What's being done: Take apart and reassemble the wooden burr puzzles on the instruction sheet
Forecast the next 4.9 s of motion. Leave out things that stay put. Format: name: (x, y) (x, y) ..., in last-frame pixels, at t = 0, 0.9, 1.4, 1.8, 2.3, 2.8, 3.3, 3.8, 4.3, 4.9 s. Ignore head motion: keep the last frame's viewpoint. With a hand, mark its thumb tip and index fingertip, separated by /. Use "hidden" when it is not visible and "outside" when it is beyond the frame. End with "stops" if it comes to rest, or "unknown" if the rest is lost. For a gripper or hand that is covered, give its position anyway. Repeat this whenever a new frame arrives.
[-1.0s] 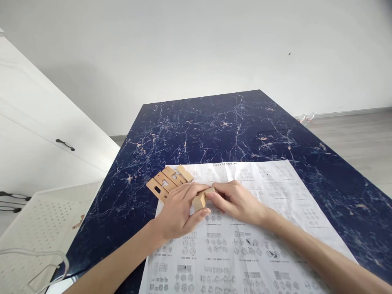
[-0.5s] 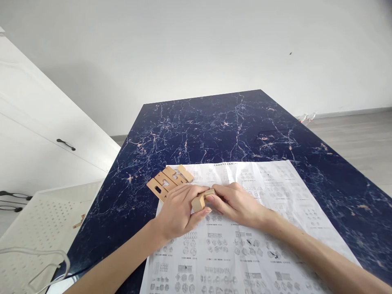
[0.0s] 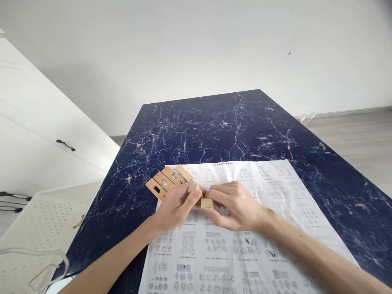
pale notched wooden block: (207, 203) (208, 169) (204, 174) (201, 175) (199, 175) (192, 174) stops
pale notched wooden block: (194, 189) (174, 172) (167, 167) (170, 169) (172, 172) (168, 177) stops
left hand: (201, 189)/(200, 205) (175, 161)/(177, 163) (174, 164)/(172, 160) (178, 165)/(171, 157) (180, 171)/(176, 165) (193, 192)/(199, 195) (195, 197)/(200, 204) (197, 199)/(202, 205) (195, 197)/(201, 203) (191, 194)/(198, 198)
right hand: (205, 208)/(218, 212) (214, 175)/(220, 185) (207, 177)/(216, 186) (207, 180)/(209, 181) (206, 180)/(209, 184) (211, 182)/(201, 182) (212, 184)/(205, 187) (212, 187)/(205, 191) stops

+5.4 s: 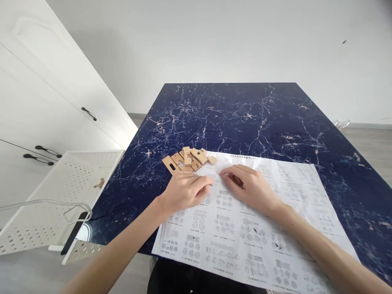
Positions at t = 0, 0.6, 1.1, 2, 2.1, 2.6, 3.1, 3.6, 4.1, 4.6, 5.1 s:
left hand: (203, 180)/(209, 188) (160, 198)/(167, 203) (156, 195)/(163, 196) (161, 196)/(167, 198) (161, 196)/(167, 198) (161, 196)/(166, 197) (160, 195)/(166, 196) (159, 195)/(165, 197) (160, 195)/(166, 197) (160, 195)/(166, 197) (172, 187)/(164, 172)
right hand: (227, 176)/(221, 177) (263, 201)/(254, 201) (254, 193)/(247, 196) (251, 187)/(245, 190) stops

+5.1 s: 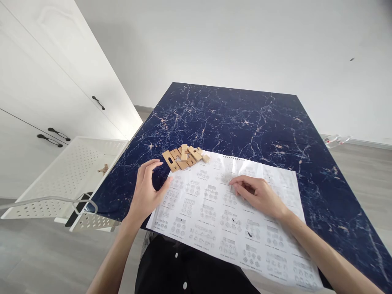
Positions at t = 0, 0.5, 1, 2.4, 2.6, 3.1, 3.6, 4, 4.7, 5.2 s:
flat slotted wooden piece marked 2: (171, 161) (173, 162) (173, 163) (178, 165) (180, 174) (186, 198) (186, 198) (186, 198) (188, 195) (189, 194)
flat notched wooden piece marked 1: (179, 159) (180, 159) (179, 159) (182, 162) (183, 161) (186, 169) (189, 176) (218, 201) (223, 201) (223, 201)
flat notched wooden piece marked 3: (189, 159) (189, 159) (189, 159) (189, 160) (189, 160) (192, 164) (193, 172) (227, 197) (232, 201) (232, 201)
pale notched wooden block: (184, 152) (184, 152) (184, 152) (185, 152) (185, 151) (195, 153) stops
pale notched wooden block: (195, 154) (195, 154) (195, 154) (195, 153) (195, 153) (191, 157) (200, 166) stops
left hand: (168, 177)/(163, 164) (184, 170)/(173, 147) (184, 169)/(174, 150) (193, 167)/(181, 146) (193, 165)/(183, 146) (196, 174)/(187, 147) (199, 183)/(191, 154) (234, 218)/(228, 171) (208, 199)/(209, 177) (193, 187)/(185, 189)
right hand: (235, 185)/(229, 187) (235, 185)/(229, 187) (235, 186)/(229, 188) (234, 186)/(229, 188) (235, 187)/(229, 189) (234, 187)/(229, 188) (234, 187)/(230, 189) (234, 186)/(230, 188) (233, 188)/(228, 186) (231, 197)/(227, 190)

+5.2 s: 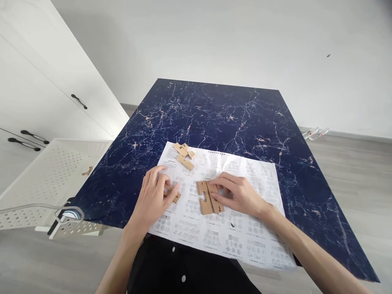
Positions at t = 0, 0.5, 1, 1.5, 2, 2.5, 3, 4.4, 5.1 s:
flat slotted wooden piece marked 2: (172, 193) (169, 192) (172, 193) (177, 192) (186, 188) (186, 189) (192, 190) (195, 188) (196, 187)
flat notched wooden piece marked 3: (215, 197) (215, 197) (216, 197) (214, 197) (215, 188) (217, 182) (210, 195) (205, 196) (205, 196)
left hand: (177, 186)/(169, 188) (175, 186)/(165, 193) (172, 185)/(167, 195) (176, 189)/(181, 173) (191, 191)/(197, 184) (191, 195)/(192, 178) (194, 201)/(194, 179) (199, 208)/(196, 179) (194, 208)/(197, 181)
right hand: (214, 193)/(210, 186) (219, 183)/(214, 185) (215, 190)/(212, 187) (214, 211)/(205, 187) (215, 193)/(210, 180) (218, 186)/(214, 182) (216, 201)/(209, 198) (209, 198)/(207, 200) (209, 199)/(207, 201)

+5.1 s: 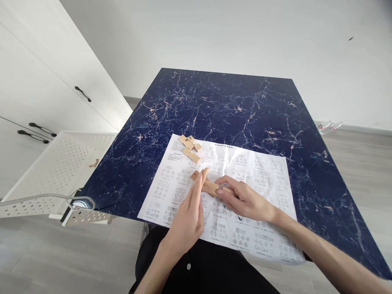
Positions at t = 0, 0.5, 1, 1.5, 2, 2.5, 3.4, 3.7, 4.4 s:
flat slotted wooden piece marked 2: (203, 179) (205, 179) (206, 178) (202, 182) (196, 180) (200, 181) (213, 187) (213, 190) (209, 189)
left hand: (201, 201)/(205, 174) (202, 200)/(206, 173) (204, 201)/(209, 174) (202, 197)/(201, 174) (194, 195)/(194, 192) (194, 195)/(196, 193) (204, 201)/(208, 201) (206, 201)/(208, 199) (202, 198)/(205, 196)
right hand: (217, 191)/(213, 193) (217, 191)/(212, 191) (217, 191)/(211, 188) (218, 195)/(210, 189) (221, 198)/(219, 197) (221, 197)/(221, 200) (216, 198)/(215, 199) (216, 201)/(215, 204) (216, 207)/(212, 206)

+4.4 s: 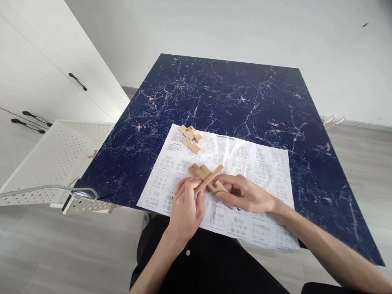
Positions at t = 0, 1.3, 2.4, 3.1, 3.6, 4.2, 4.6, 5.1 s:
flat slotted wooden piece marked 2: (209, 179) (191, 172) (211, 182) (212, 182) (211, 185) (223, 186) (212, 177) (212, 177)
flat notched wooden piece marked 1: (195, 171) (213, 176) (226, 167) (227, 170) (222, 175) (216, 192) (202, 181) (205, 176)
flat notched wooden piece marked 3: (211, 180) (198, 180) (213, 188) (215, 186) (218, 189) (214, 182) (216, 194) (219, 190)
left hand: (201, 188)/(204, 185) (188, 184)/(188, 180) (200, 189)/(204, 185) (201, 190)/(206, 186) (203, 190)/(210, 187) (204, 191)/(213, 189) (202, 189)/(204, 191) (208, 194)/(208, 187)
right hand: (216, 196)/(211, 196) (212, 195)/(212, 181) (242, 166)/(218, 163) (234, 172)/(217, 161) (226, 185)/(213, 168) (221, 221)/(208, 177) (225, 193)/(206, 181) (217, 189)/(211, 188)

